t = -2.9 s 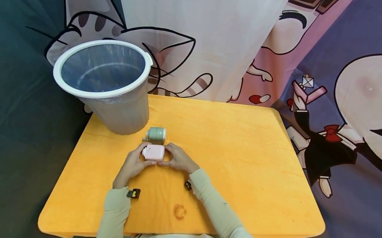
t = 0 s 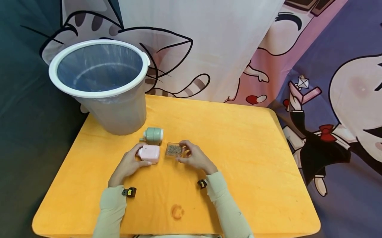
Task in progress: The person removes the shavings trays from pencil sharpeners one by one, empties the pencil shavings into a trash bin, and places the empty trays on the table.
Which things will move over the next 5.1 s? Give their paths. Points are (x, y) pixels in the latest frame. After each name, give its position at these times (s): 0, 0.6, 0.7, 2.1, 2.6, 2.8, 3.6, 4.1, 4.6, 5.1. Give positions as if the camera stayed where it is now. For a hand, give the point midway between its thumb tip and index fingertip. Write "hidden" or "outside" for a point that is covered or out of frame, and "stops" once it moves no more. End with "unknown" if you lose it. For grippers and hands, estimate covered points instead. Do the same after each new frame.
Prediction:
clear pinkish shavings tray: (174, 150) (175, 146) (175, 145) (167, 132) (162, 125) (161, 123) (148, 112) (144, 106) (137, 98) (133, 95)
right hand: (176, 152) (177, 148) (177, 147) (169, 133) (165, 127) (164, 124) (152, 113) (148, 108) (143, 101) (140, 96)

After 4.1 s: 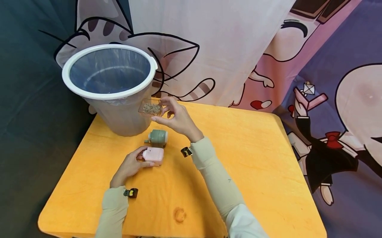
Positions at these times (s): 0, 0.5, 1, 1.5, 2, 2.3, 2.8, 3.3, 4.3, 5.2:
clear pinkish shavings tray: (151, 108) (145, 100) (141, 97) (141, 96) (140, 94) (137, 93) (134, 91) (133, 89) (133, 76) (129, 72)
right hand: (155, 110) (151, 103) (148, 98) (147, 97) (146, 96) (142, 95) (139, 92) (137, 90) (136, 76) (130, 71)

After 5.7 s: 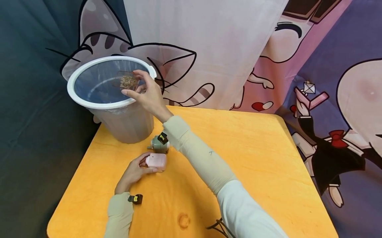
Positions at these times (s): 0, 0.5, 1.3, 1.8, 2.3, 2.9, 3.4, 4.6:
right hand: (126, 81) (125, 79) (122, 80) (121, 78) (120, 80) (122, 82) (119, 85) (118, 85)

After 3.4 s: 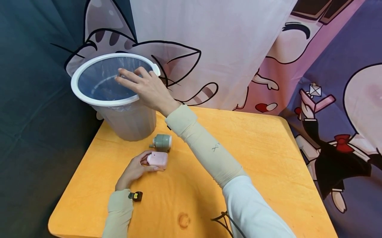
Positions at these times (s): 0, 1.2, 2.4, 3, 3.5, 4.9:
clear pinkish shavings tray: hidden hidden (129, 84) (130, 81) (129, 82) (137, 94)
right hand: (124, 82) (122, 83) (123, 81) (125, 81) (128, 82) (139, 96)

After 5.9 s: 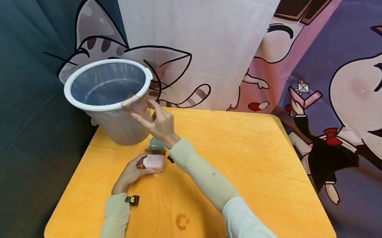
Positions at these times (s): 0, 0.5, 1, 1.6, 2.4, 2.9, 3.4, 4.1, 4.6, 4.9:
clear pinkish shavings tray: (135, 106) (145, 119) (156, 132) (165, 143) (174, 155) (177, 161) (177, 162) (178, 165) stops
right hand: (139, 110) (147, 122) (159, 136) (168, 146) (177, 159) (179, 162) (180, 164) (182, 166) stops

